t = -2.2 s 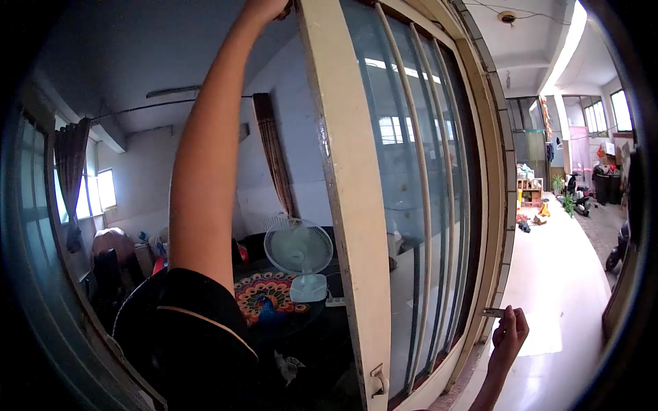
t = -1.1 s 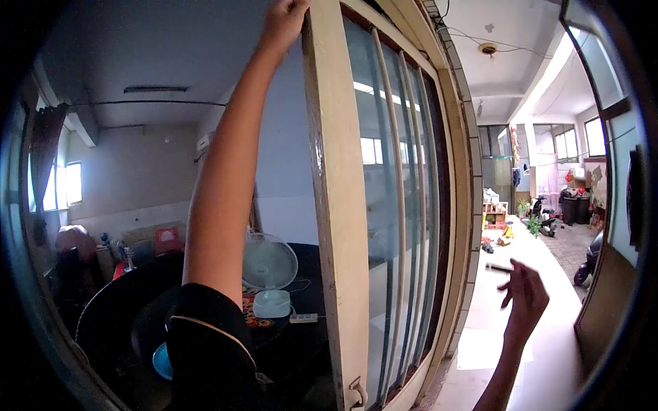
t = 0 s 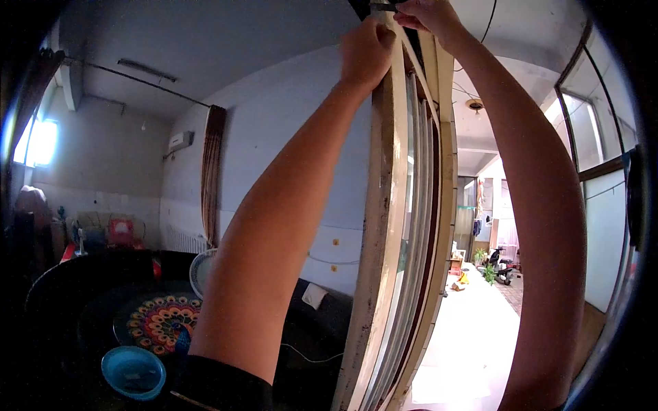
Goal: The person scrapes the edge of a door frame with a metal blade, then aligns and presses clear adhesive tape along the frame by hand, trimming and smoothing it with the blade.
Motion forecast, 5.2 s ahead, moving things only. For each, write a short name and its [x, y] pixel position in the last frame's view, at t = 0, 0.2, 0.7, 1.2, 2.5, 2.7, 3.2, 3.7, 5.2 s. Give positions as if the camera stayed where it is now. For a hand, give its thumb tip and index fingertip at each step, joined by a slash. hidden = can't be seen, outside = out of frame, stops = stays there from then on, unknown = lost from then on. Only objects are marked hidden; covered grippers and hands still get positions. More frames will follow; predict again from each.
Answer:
left hand: [392, 31]/[383, 32] [389, 32]/[380, 32] [384, 33]/[375, 31] [386, 31]/[377, 32] [376, 31]/[366, 31] [374, 33]/[364, 32] [372, 29]/[364, 27] [365, 37]/[354, 38] [369, 36]/[354, 34]
right hand: [399, 0]/[402, 10] outside/[399, 11] [396, 7]/[399, 14] [398, 11]/[401, 19] [389, 24]/[393, 22] [396, 29]/[399, 27] [394, 27]/[393, 29] [379, 39]/[386, 42] [384, 36]/[392, 48]

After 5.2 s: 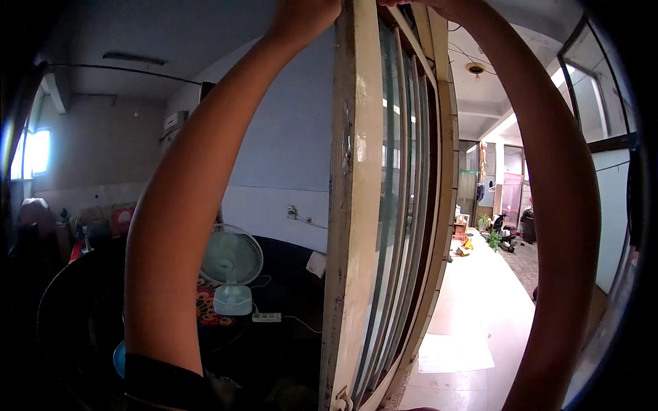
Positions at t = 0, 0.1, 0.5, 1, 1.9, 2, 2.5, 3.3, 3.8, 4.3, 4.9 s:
right hand: outside outside [378, 1]/outside unknown

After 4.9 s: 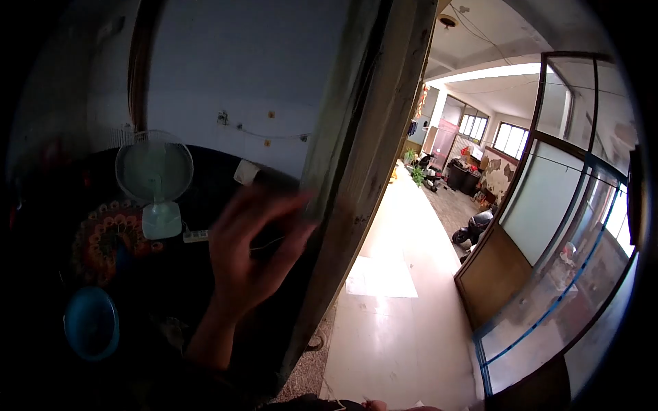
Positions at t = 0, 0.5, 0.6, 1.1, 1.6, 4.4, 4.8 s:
left hand: [302, 224]/[302, 201] [380, 153]/[376, 142] [379, 148]/[375, 138] [385, 150]/[384, 128] [384, 141]/[377, 122] unknown

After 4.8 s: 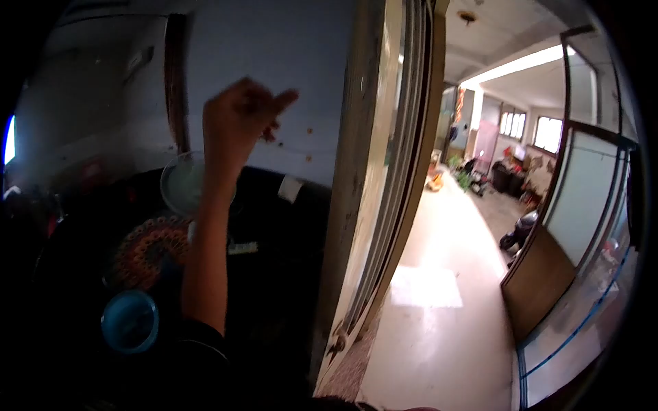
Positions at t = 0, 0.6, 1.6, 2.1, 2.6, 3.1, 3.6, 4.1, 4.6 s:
metal utility knife blade: hidden [390, 359] [380, 359] [375, 352] [369, 345] [375, 340] [374, 341] [368, 344] [377, 335]
left hand: [293, 101]/[278, 105] [290, 352]/[284, 348] [320, 402]/[326, 390] [308, 397]/[314, 387] [362, 166]/[385, 130] [363, 158]/[383, 136] [357, 129]/[385, 123] [400, 132]/[399, 129] [395, 126]/[383, 117]
right hand: [380, 410]/outside [395, 362]/[391, 365] [388, 362]/[384, 364] [384, 355]/[381, 358] [378, 348]/[375, 351] [383, 343]/[380, 346] [383, 344]/[380, 348] [378, 347]/[374, 351] [387, 339]/[384, 342]

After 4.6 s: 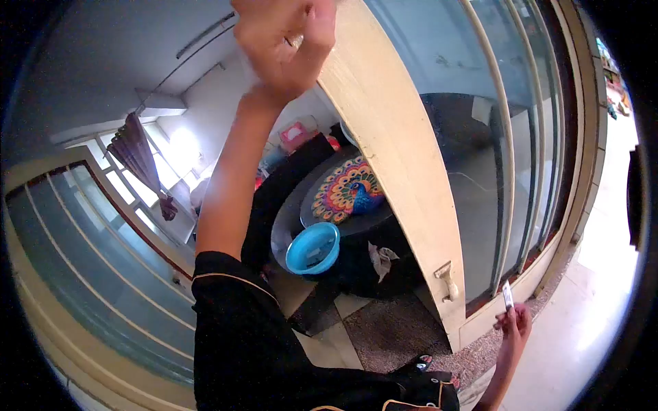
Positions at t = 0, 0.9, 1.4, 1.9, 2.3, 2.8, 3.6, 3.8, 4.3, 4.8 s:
metal utility knife blade: [508, 298] [425, 99] [330, 110] [323, 102] [318, 106] [311, 107] [306, 94] [309, 103] [306, 104] [299, 96]
left hand: [329, 18]/[321, 18] [319, 60]/[289, 44] [318, 112]/[323, 111] [314, 95]/[306, 81] [304, 102]/[311, 89] [303, 104]/[306, 98] [292, 92]/[290, 75] [292, 99]/[290, 80] [288, 99]/[292, 81] [283, 91]/[287, 73]
right hand: [515, 308]/[511, 309] [454, 111]/[457, 95] [391, 110]/[376, 99] [372, 99]/[364, 81] [369, 105]/[356, 84] [365, 104]/[347, 86] [355, 94]/[342, 70] [363, 104]/[348, 86] [360, 105]/[343, 88] [353, 99]/[334, 82]

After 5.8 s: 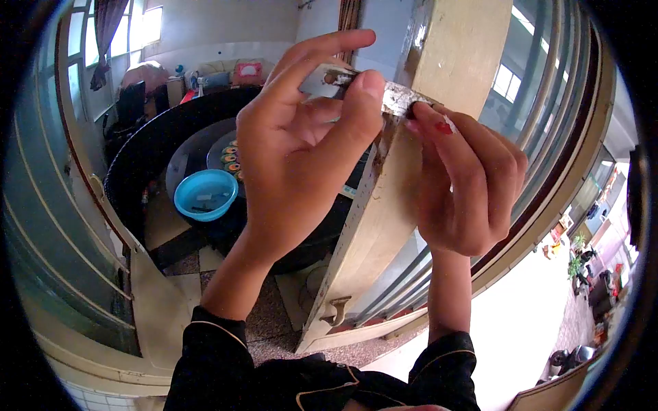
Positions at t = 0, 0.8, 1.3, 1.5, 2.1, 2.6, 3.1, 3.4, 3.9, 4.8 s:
metal utility knife blade: [370, 91] [363, 84] [364, 81] [361, 88] [368, 72] [365, 91] [366, 68] [355, 77] [366, 76] [350, 91]
left hand: [365, 77]/[374, 59] [363, 75]/[371, 47] [363, 69]/[370, 45] [361, 75]/[367, 46] [374, 63]/[382, 47] [369, 75]/[388, 70] [391, 55]/[391, 107] [372, 67]/[382, 78] [376, 73]/[393, 88] [348, 100]/[381, 75]
right hand: [414, 132]/[428, 117] [403, 132]/[426, 110] [411, 129]/[428, 106] [397, 140]/[422, 115] [410, 123]/[430, 99] [399, 137]/[421, 114] [409, 135]/[423, 98] [402, 149]/[415, 114] [404, 127]/[422, 105] [439, 83]/[435, 68]

